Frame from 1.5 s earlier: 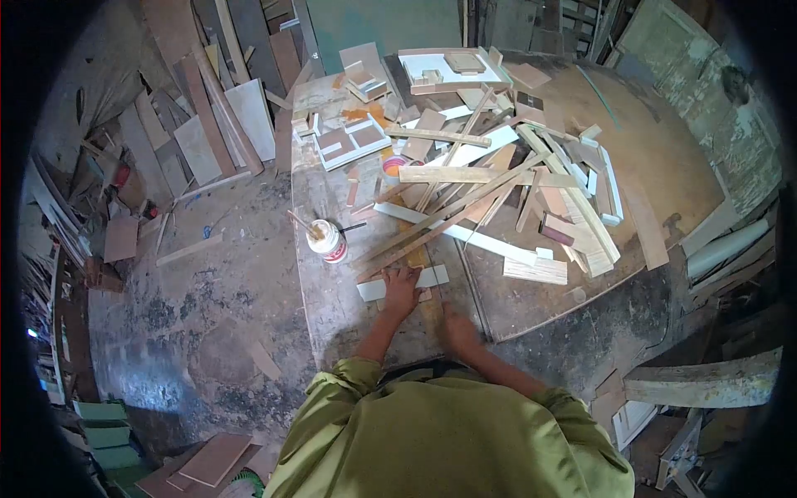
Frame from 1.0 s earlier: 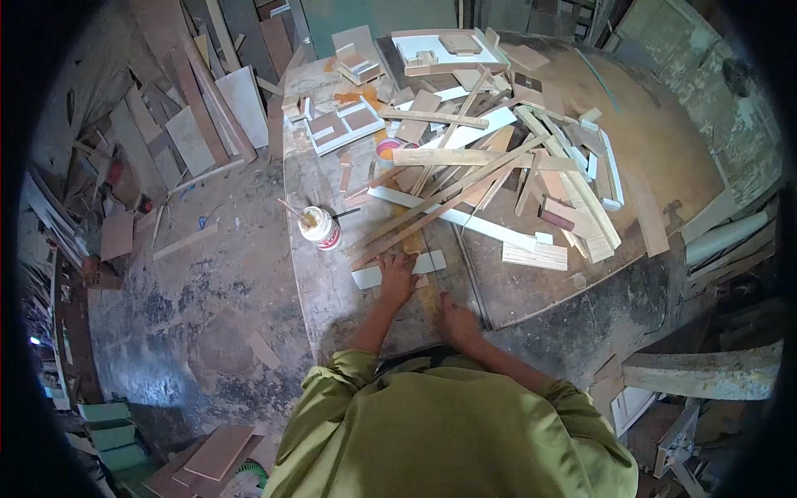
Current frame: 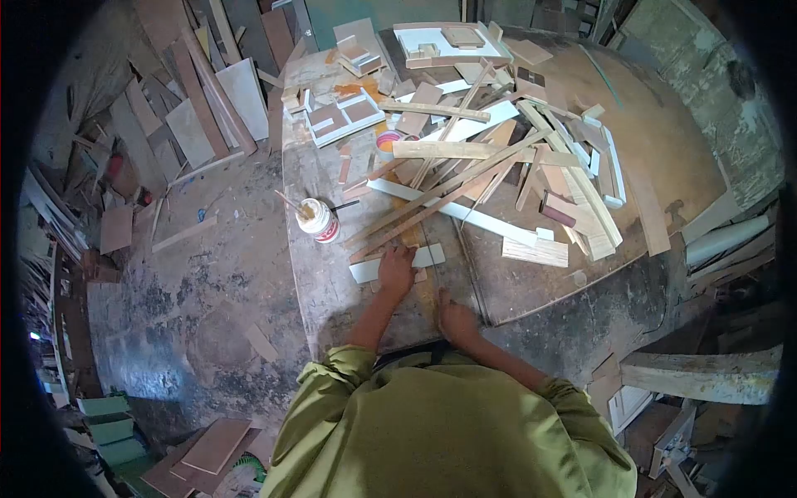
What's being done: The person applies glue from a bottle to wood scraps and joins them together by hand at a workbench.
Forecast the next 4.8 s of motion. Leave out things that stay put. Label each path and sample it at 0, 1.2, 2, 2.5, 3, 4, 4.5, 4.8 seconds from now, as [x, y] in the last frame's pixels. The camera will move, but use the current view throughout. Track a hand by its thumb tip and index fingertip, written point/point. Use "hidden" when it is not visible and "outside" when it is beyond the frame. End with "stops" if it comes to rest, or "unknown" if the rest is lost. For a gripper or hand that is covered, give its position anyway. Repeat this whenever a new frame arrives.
thin hand saw blade: [436, 270] [429, 250] [430, 256] [429, 249] [427, 244] [426, 241] [426, 240] [434, 264]
right hand: [442, 311]/[445, 287] [439, 287]/[441, 262] [438, 295]/[441, 268] [437, 289]/[438, 264] [435, 285]/[440, 260] [434, 282]/[438, 257] [432, 280]/[437, 257] [440, 304]/[445, 281]

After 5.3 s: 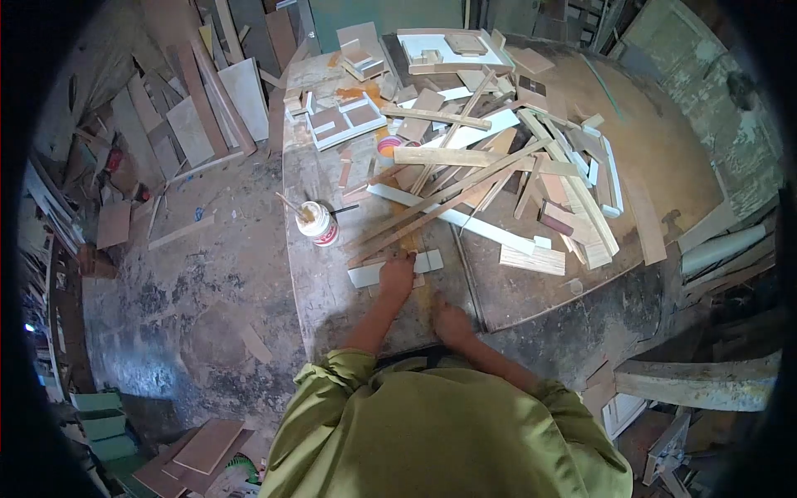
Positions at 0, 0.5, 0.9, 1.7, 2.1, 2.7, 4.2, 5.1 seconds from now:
thin hand saw blade: [432, 274] [432, 271] [432, 264] [426, 249] [431, 266] [426, 249] [426, 245] [429, 258]
right hand: [438, 313]/[441, 290] [440, 314]/[443, 289] [436, 306]/[441, 280] [432, 289]/[437, 265] [438, 309]/[438, 286] [432, 288]/[435, 265] [431, 281]/[435, 260] [432, 292]/[437, 292]

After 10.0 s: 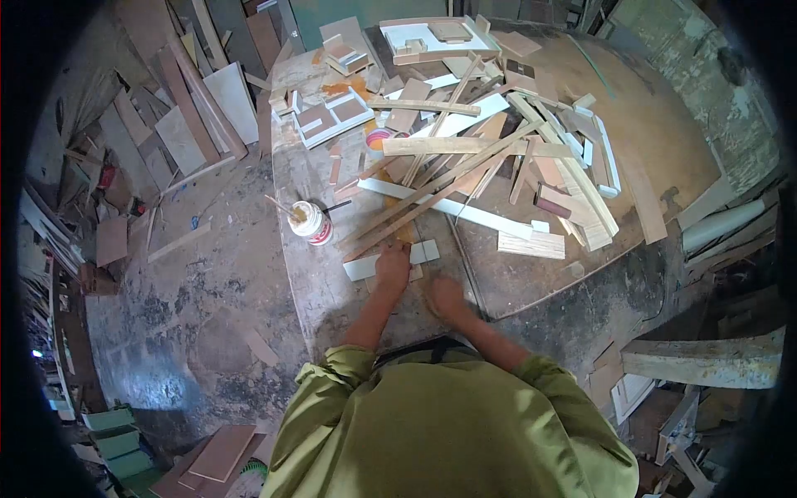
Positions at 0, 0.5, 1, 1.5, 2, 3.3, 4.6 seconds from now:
right hand: [428, 286]/[435, 286] [429, 289]/[436, 289] [431, 295]/[438, 296] [434, 299]/[439, 302] [431, 293]/[436, 296] [428, 273]/[434, 274] [427, 282]/[432, 280]

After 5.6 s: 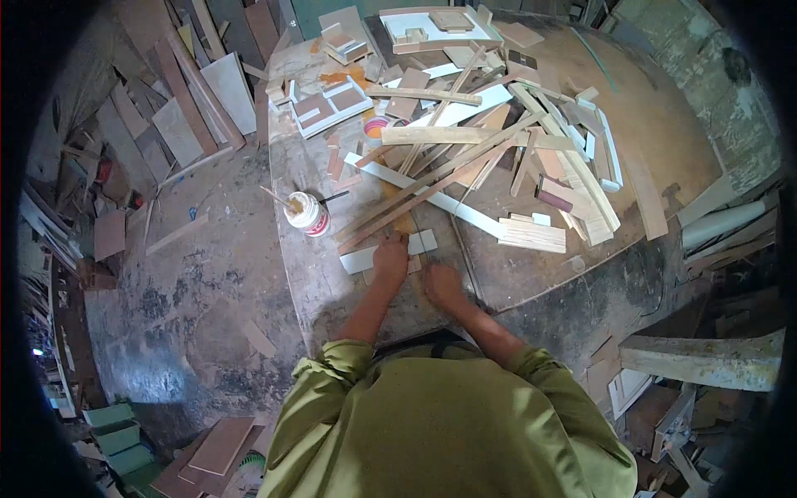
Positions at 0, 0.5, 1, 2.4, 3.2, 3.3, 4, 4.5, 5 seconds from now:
thin hand saw blade: [420, 237] [419, 232] [419, 230] [419, 232] [427, 258] [421, 243] [424, 248] [427, 253] [427, 254]
right hand: [424, 270]/[431, 273] [425, 266]/[432, 270] [423, 263]/[431, 268] [424, 268]/[430, 266] [432, 293]/[437, 293] [428, 277]/[433, 276] [430, 282]/[436, 283] [433, 286]/[437, 286] [431, 289]/[438, 293]

